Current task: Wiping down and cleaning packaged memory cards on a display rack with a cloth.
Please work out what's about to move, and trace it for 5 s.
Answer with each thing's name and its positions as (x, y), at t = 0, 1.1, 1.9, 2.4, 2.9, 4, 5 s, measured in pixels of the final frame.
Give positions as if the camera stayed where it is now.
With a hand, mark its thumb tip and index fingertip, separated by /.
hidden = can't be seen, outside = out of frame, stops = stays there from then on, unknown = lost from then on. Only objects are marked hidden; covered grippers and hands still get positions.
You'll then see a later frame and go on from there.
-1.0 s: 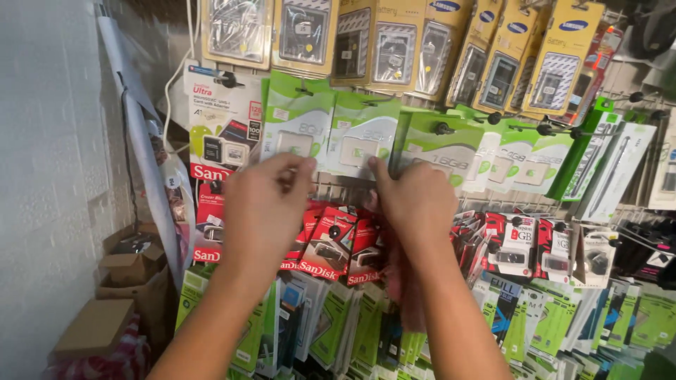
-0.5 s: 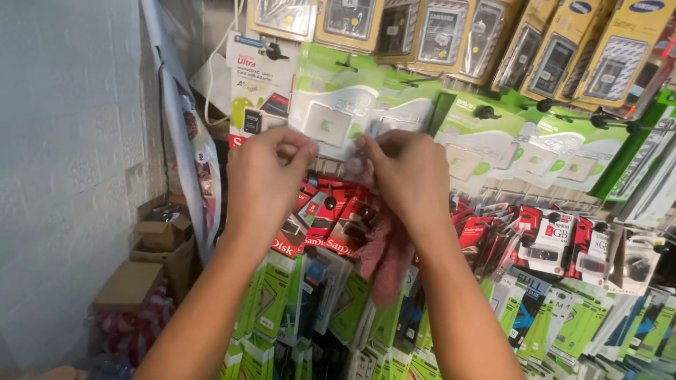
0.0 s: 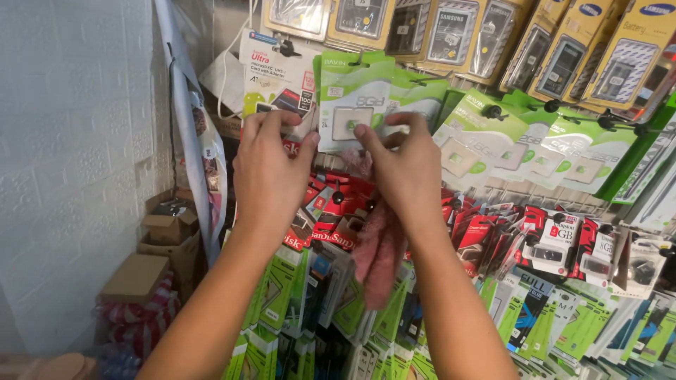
green and white 8GB memory card pack: (354, 102) (371, 226) (388, 318) (382, 322) (375, 295) (362, 299) (381, 330)
pink cleaning cloth: (377, 245) (412, 350) (416, 316) (403, 301) (372, 319) (394, 346) (398, 318)
left hand: (312, 140)/(296, 126) (342, 206)/(377, 155) (380, 296)/(420, 292) (375, 284)/(415, 260) (357, 275)/(396, 248) (321, 275)/(367, 245) (356, 306)/(388, 298)
right hand: (361, 132)/(381, 131) (442, 258)/(426, 253) (396, 324)/(421, 292) (396, 315)/(396, 292) (362, 348)/(356, 334) (394, 364)/(395, 347) (403, 331)/(404, 315)

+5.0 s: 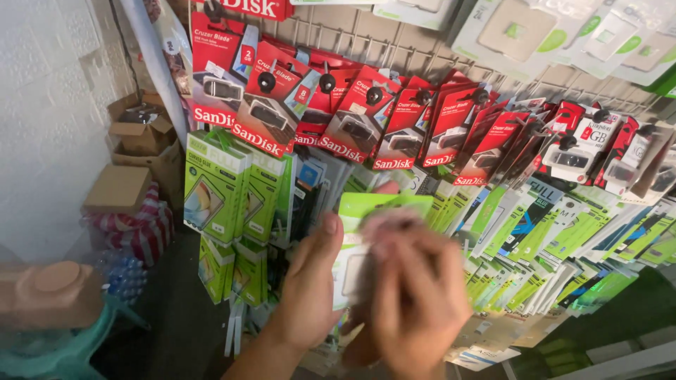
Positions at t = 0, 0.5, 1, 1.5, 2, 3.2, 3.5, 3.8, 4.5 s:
green and white 8GB memory card pack: (361, 249) (388, 235) (350, 244) (388, 208) (333, 153) (210, 110) (239, 135) (286, 120) (396, 169)
pink cleaning cloth: (382, 237) (363, 213) (408, 209) (372, 306) (439, 192) (287, 108) (282, 119) (267, 164) (463, 147)
left hand: (330, 223)/(373, 213) (318, 238)/(347, 222) (315, 217)/(365, 175) (320, 203)/(379, 124) (281, 115)/(343, 72) (166, 69)/(252, 65) (206, 88)/(289, 96) (218, 82)/(292, 77) (361, 156)/(423, 135)
right hand: (387, 251)/(389, 234) (364, 250)/(362, 228) (389, 233)/(395, 214) (387, 239)/(406, 207) (412, 183)/(451, 159) (263, 143)/(259, 106) (259, 148)/(253, 128) (249, 181)/(239, 166) (446, 159)/(459, 146)

